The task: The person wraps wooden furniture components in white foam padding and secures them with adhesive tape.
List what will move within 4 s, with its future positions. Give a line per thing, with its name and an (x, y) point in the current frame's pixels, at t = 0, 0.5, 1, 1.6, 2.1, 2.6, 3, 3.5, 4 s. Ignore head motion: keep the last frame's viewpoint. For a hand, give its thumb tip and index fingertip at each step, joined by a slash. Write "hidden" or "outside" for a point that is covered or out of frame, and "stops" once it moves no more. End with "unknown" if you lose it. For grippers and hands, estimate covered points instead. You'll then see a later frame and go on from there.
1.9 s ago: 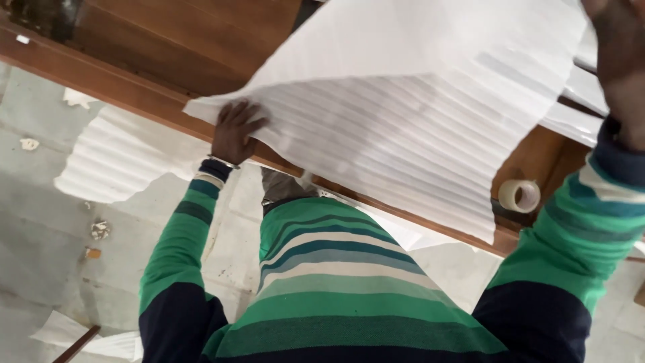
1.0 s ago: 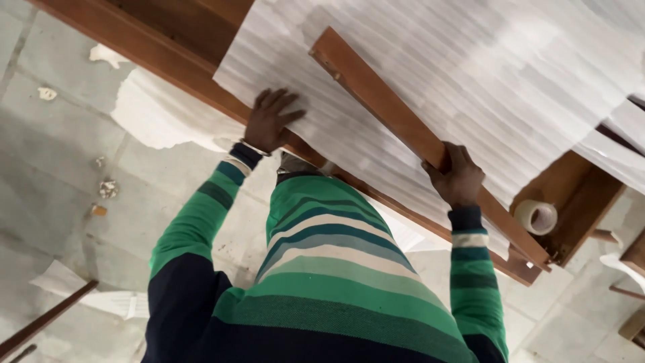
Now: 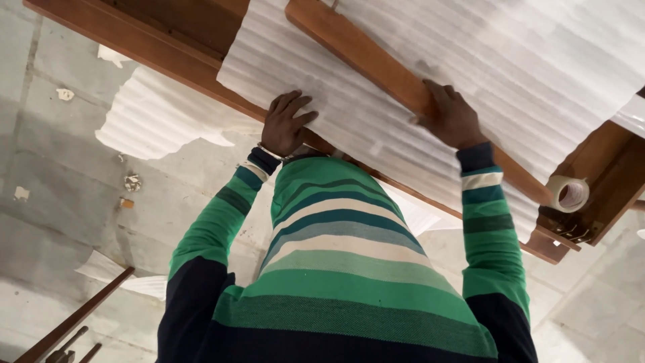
tapered wooden furniture leg: (418, 99) (407, 106) (403, 106) (401, 111) (401, 112) (403, 112) (403, 113) (404, 114) (408, 108)
white foam padding sheet: (433, 66) (433, 66) (433, 66) (433, 66) (433, 66) (433, 66) (433, 66) (437, 90) (432, 85)
left hand: (302, 129)/(314, 114) (309, 130)/(313, 112) (301, 123)/(314, 113) (302, 128)/(312, 113) (302, 126)/(313, 112) (300, 124)/(312, 113) (300, 122)/(313, 111) (301, 120)/(313, 110) (333, 65)/(328, 62)
right hand: (413, 117)/(426, 86) (400, 124)/(413, 91) (401, 124)/(414, 90) (395, 127)/(404, 95) (393, 128)/(404, 95) (392, 128)/(404, 95) (392, 128)/(401, 96) (394, 129)/(405, 95) (452, 141)/(456, 136)

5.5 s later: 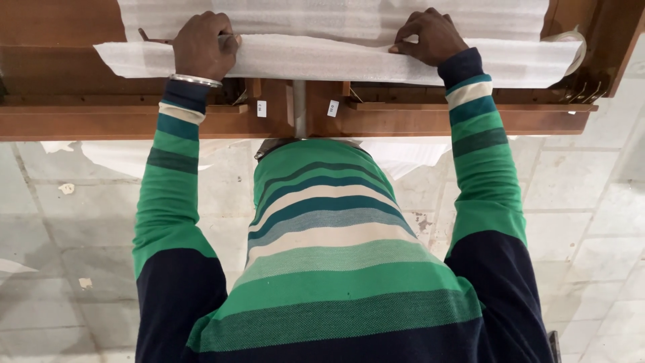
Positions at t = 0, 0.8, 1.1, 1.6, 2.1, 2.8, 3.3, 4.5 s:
tapered wooden furniture leg: (338, 56) (339, 58) (338, 58) (339, 59) (337, 60) (336, 60) (344, 43) (339, 14)
white foam padding sheet: (338, 22) (335, 23) (334, 23) (335, 23) (338, 24) (353, 14) outside outside
left hand: (234, 38)/(224, 41) (236, 42)/(226, 45) (236, 41)/(226, 44) (233, 40)/(228, 41) (242, 37)/(230, 38) (262, 83)/(238, 39) (249, 68)/(238, 19) (248, 10)/(209, 1)
right hand: (392, 50)/(400, 42) (418, 64)/(438, 23) (420, 48)/(428, 43) (422, 50)/(421, 47) (405, 86)/(410, 53) (407, 83)/(412, 49) (414, 52)/(416, 25) (405, 26)/outside

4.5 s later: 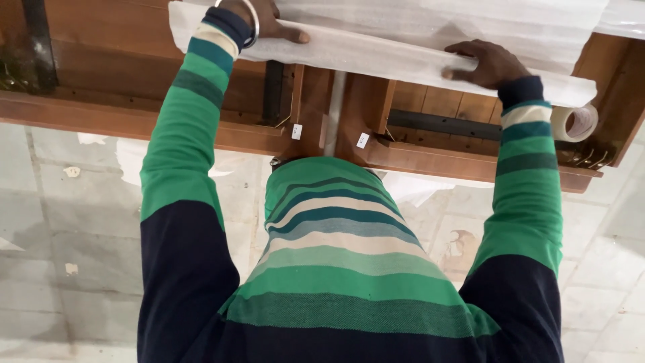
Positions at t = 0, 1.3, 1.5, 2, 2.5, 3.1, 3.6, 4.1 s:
tapered wooden furniture leg: (385, 58) (358, 60) (348, 57) (357, 63) (359, 61) (360, 58) (363, 62) (363, 53)
white foam padding sheet: (413, 22) outside outside outside outside outside outside (566, 1)
left hand: (305, 43)/(268, 28) (206, 16)/(208, 12) outside/(211, 0) (221, 9)/(229, 8) (221, 1)/(231, 5) outside/(213, 5) outside/(213, 7) (206, 4)/outside
right hand: (442, 77)/(447, 50) outside outside outside outside (414, 43)/(404, 9) (358, 20)/(355, 17) (504, 63)/(514, 41)

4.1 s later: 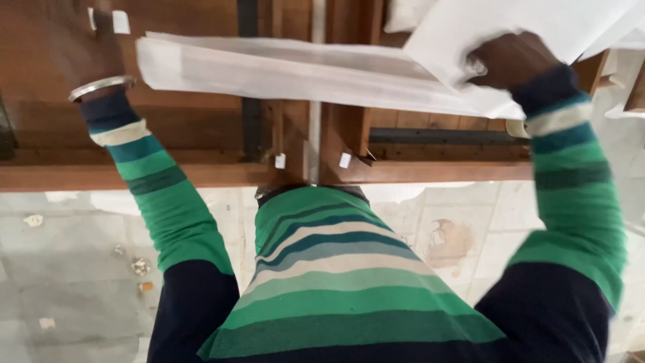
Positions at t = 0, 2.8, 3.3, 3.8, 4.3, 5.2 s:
tapered wooden furniture leg: (333, 81) (393, 80) (396, 77) (393, 76) (400, 86) (413, 87)
white foam padding sheet: (514, 30) (615, 108) stops
left hand: (167, 46)/(156, 33) (378, 83)/(382, 76) (399, 96)/(393, 71) (385, 98)/(375, 68) (374, 81)/(370, 71) (371, 94)/(367, 87)
right hand: (465, 83)/(471, 62) (473, 49)/(483, 27) (407, 64)/(409, 61) (409, 73)/(408, 70) (412, 82)/(412, 76) (495, 124)/(512, 113)

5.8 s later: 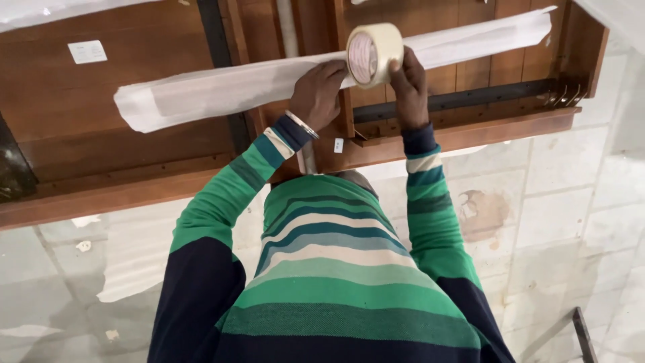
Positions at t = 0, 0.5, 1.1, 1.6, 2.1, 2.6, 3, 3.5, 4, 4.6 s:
tapered wooden furniture leg: (338, 71) (326, 81) stops
roll of clear adhesive tape: (375, 54) (349, 55) (344, 52) (361, 79) (367, 19) outside (361, 6) (361, 3) (345, 14) (357, 45)
left hand: (334, 90)/(345, 71) outside/(365, 9) (365, 26)/(365, 22) (359, 30)/(350, 29) outside (316, 25)/(316, 25) (329, 37)/(335, 43) (327, 21)/(332, 34) (330, 58)/(321, 49) (324, 65)/(340, 19)
right hand: (392, 64)/(382, 49) (375, 64)/(374, 48) (363, 50)/(364, 40) (368, 58)/(379, 45) (375, 7)/outside outside outside outside outside outside/(357, 4)

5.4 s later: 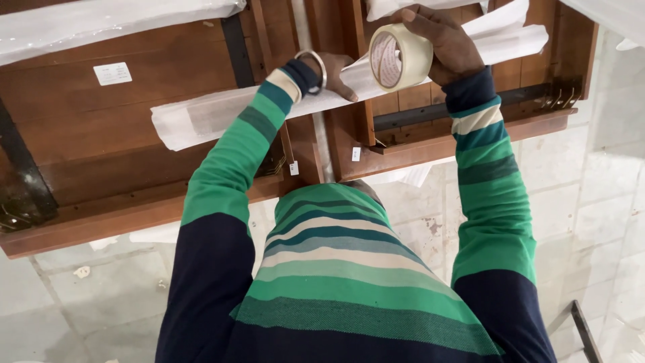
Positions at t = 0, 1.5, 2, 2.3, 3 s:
tapered wooden furniture leg: (351, 83) (334, 71) (334, 68) (324, 74) (324, 78)
roll of clear adhesive tape: (400, 56) (376, 120) (374, 116) (371, 120) (380, 120)
left hand: (356, 106)/(342, 76) (361, 82)/(372, 42) (373, 74)/(375, 73) (368, 75)/(372, 74) (371, 72)/(368, 71)
right hand: (411, 15)/(393, 19) (369, 90)/(369, 93) (374, 85)/(368, 85) (373, 88)/(372, 84) (374, 94)/(375, 90)

